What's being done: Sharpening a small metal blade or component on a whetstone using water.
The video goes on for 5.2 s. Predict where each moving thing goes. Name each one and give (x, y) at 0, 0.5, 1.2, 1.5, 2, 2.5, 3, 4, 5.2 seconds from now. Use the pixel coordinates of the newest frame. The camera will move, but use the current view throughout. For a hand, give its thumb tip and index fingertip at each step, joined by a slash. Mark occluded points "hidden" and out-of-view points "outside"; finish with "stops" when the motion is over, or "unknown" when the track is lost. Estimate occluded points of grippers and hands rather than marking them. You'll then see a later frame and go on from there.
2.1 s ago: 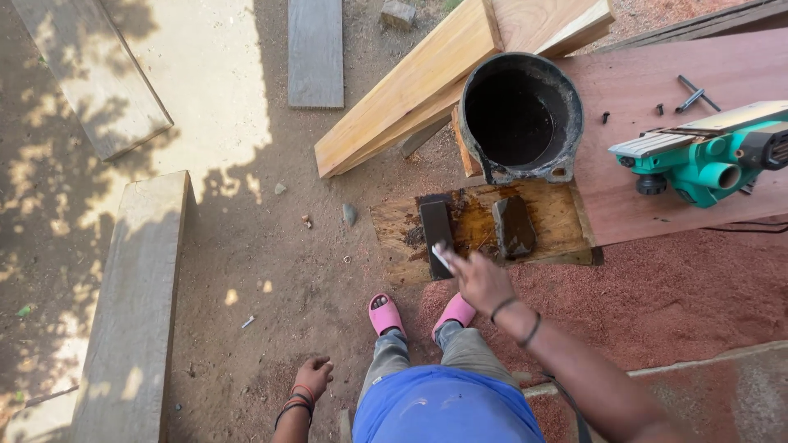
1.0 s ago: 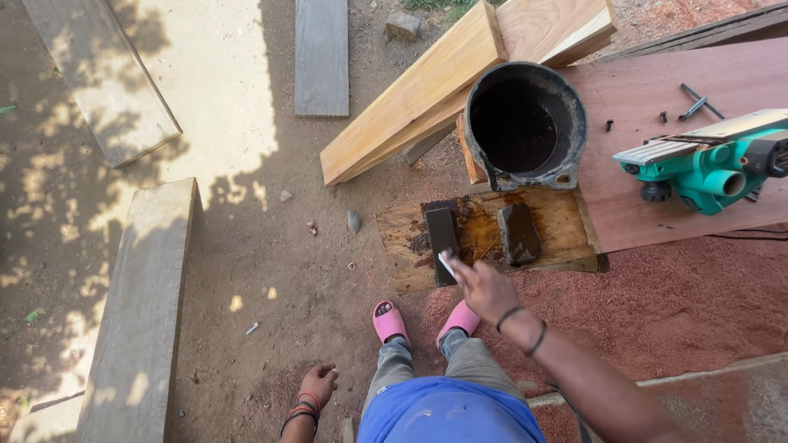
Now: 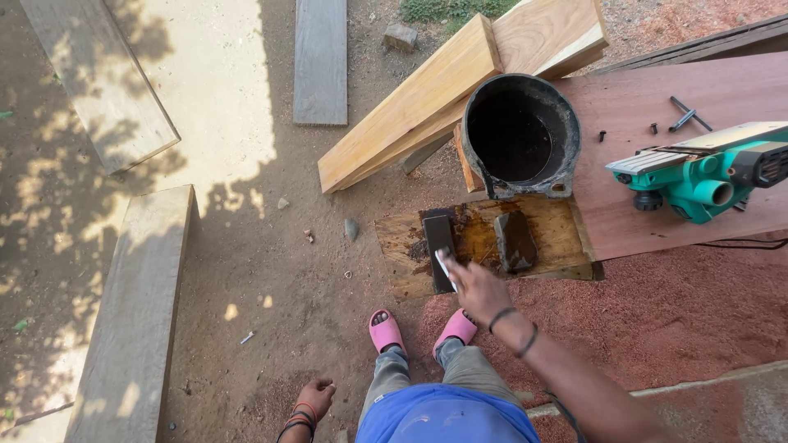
small slotted metal planer blade: (447, 268) (448, 282) (450, 260) (431, 322) (418, 320) (406, 309) (403, 291) (513, 140) (451, 260)
left hand: (337, 381)/(334, 379) (333, 377)/(330, 374) (381, 303)/(376, 282) (400, 316)/(404, 307) (383, 321)/(387, 325) (376, 319)/(381, 317) (390, 318)/(389, 311) (377, 308)/(367, 289) (325, 363)/(319, 363)
right hand: (453, 275)/(445, 261) (454, 290)/(446, 274) (464, 258)/(446, 254) (443, 314)/(421, 321) (437, 316)/(410, 321) (445, 296)/(413, 313) (389, 321)/(421, 274) (498, 156)/(526, 123) (441, 280)/(465, 239)

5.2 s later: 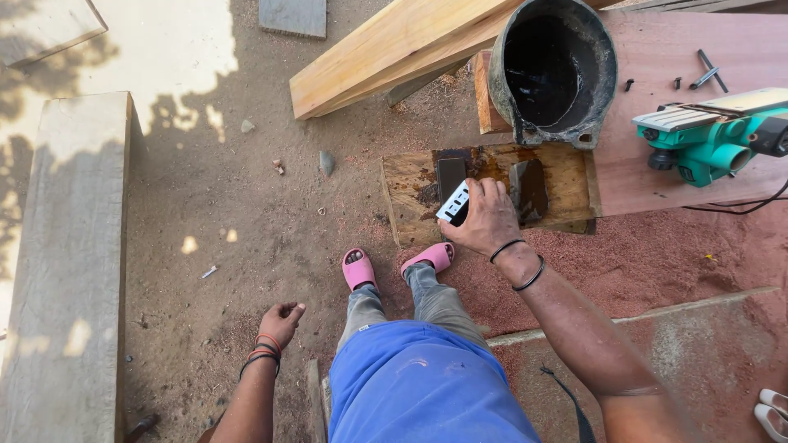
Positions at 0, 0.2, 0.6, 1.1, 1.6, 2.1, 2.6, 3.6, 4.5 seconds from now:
small slotted metal planer blade: (454, 204) (453, 205) (447, 193) (449, 203) (446, 230) (453, 186) (458, 193) (462, 187) (442, 210)
left hand: (304, 304)/(296, 304) (305, 320)/(298, 321) (311, 327)/(303, 329) (310, 323)/(303, 324) (312, 313)/(303, 313) stops
right hand: (443, 225)/(471, 182) (441, 225)/(472, 186) (434, 210)/(464, 182) (437, 224)/(468, 189) (433, 251)/(462, 211) (439, 203)/(472, 178) (444, 211)/(476, 181) (447, 205)/(480, 182) (430, 230)/(458, 203)

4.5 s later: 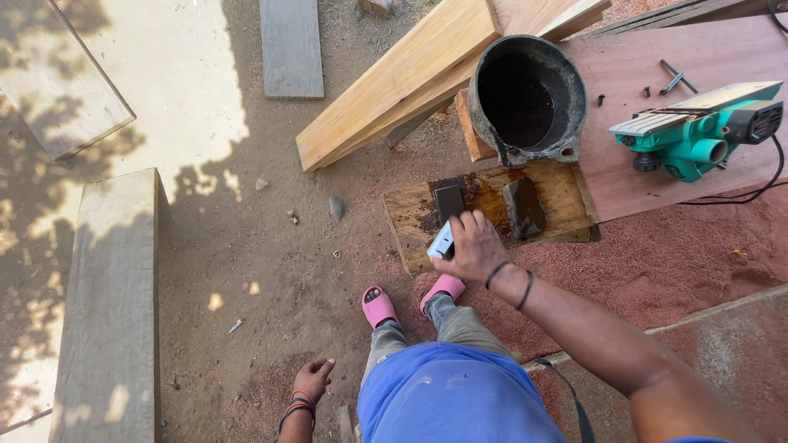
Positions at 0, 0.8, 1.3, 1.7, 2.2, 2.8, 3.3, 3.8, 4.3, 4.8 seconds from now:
small slotted metal planer blade: (443, 241) (460, 243) (465, 243) (453, 247) (455, 240) (451, 265) (457, 212) (425, 275) (437, 302) (435, 306)
left hand: (334, 358)/(327, 362) (333, 357)/(328, 359) (332, 360)/(326, 363) (332, 359)/(326, 361) (334, 361)/(327, 364) (333, 360)/(326, 364) (333, 354)/(326, 357) (364, 302)/(374, 279) (404, 323)/(414, 297) (403, 323)/(411, 301)
right hand: (435, 261)/(458, 233) (451, 261)/(476, 233) (455, 261)/(481, 233) (444, 267)/(469, 234) (445, 258)/(469, 229) (441, 285)/(466, 247) (447, 227)/(474, 203) (414, 316)/(442, 235) (425, 358)/(456, 267) (424, 362)/(453, 271)

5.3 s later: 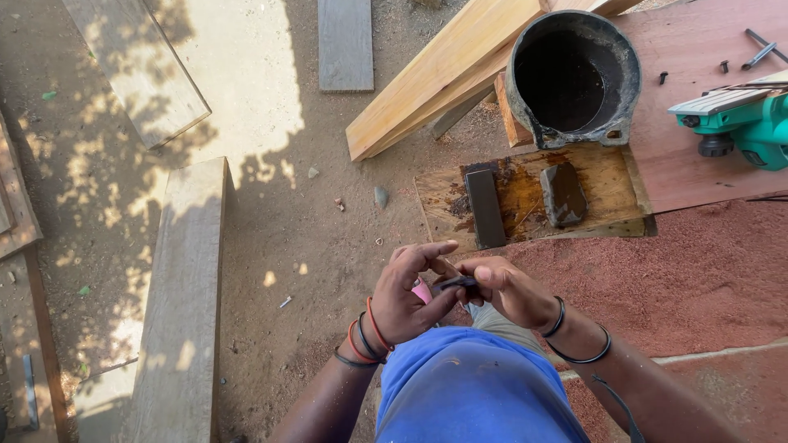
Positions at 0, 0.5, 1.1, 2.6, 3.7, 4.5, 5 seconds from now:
small slotted metal planer blade: (458, 283) (465, 248) (487, 213) (474, 174) (477, 183) (480, 180) (487, 222)
left hand: (457, 296)/(451, 242) (464, 262)/(445, 222) (407, 288)/(393, 266) (405, 288)/(394, 270) (411, 290)/(401, 272) (415, 290)/(404, 271) (416, 288)/(408, 268)
right hand: (487, 271)/(452, 283) (475, 249)/(466, 247) (487, 204)/(491, 204) (485, 191)/(468, 169) (484, 199)/(470, 177) (488, 196)/(476, 176) (493, 234)/(480, 213)

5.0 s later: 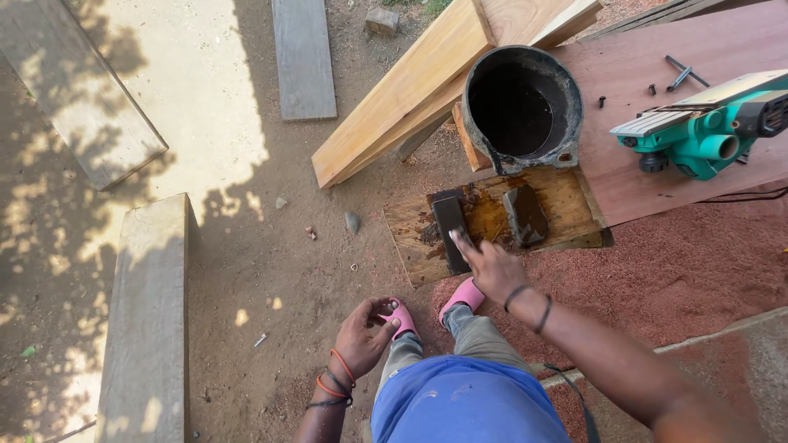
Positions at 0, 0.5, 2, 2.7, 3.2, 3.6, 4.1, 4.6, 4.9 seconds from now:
small slotted metal planer blade: (462, 246) (461, 246) (470, 245) (478, 267) (462, 220) (450, 217) (459, 234) (471, 260) (466, 248)
right hand: (469, 257)/(454, 238) (471, 257)/(452, 239) (479, 256)/(462, 236) (481, 276)/(469, 253) (473, 231)/(455, 208) (458, 231)/(446, 211) (468, 243)/(452, 225) (481, 268)/(461, 249) (472, 257)/(456, 239)

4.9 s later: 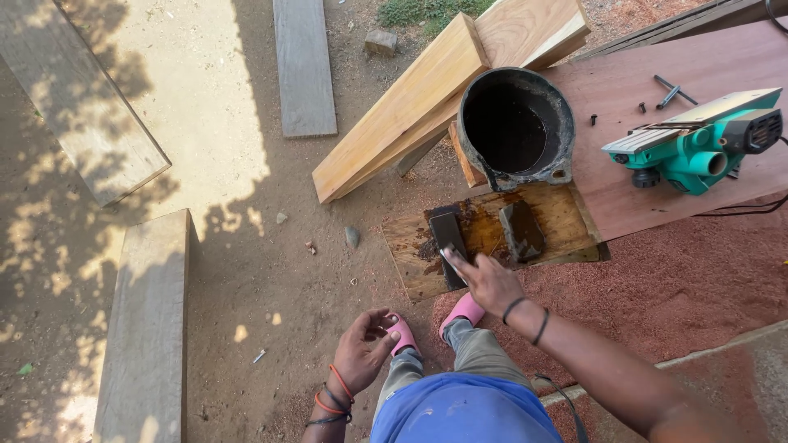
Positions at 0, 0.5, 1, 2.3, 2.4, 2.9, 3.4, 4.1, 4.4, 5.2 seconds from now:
small slotted metal planer blade: (454, 265) (454, 271) (447, 232) (438, 330) (432, 332) (406, 339) (397, 342) (394, 342) (395, 348) (392, 333)
left hand: (398, 335)/(387, 312) (395, 331)/(387, 311) (396, 335)/(388, 314) (406, 327)/(408, 322) (399, 335)/(399, 334) (370, 353)/(364, 354) (358, 352)/(367, 337) (356, 359)/(360, 339) (360, 357)/(362, 331) (366, 349)/(363, 321)
right hand: (461, 273)/(444, 255) (465, 286)/(446, 266) (457, 248)/(443, 227) (446, 324)/(429, 328) (450, 331)/(422, 327) (438, 347)/(425, 347) (429, 340)/(416, 346) (422, 336)/(417, 344) (415, 347)/(413, 353) (407, 332)/(411, 330)

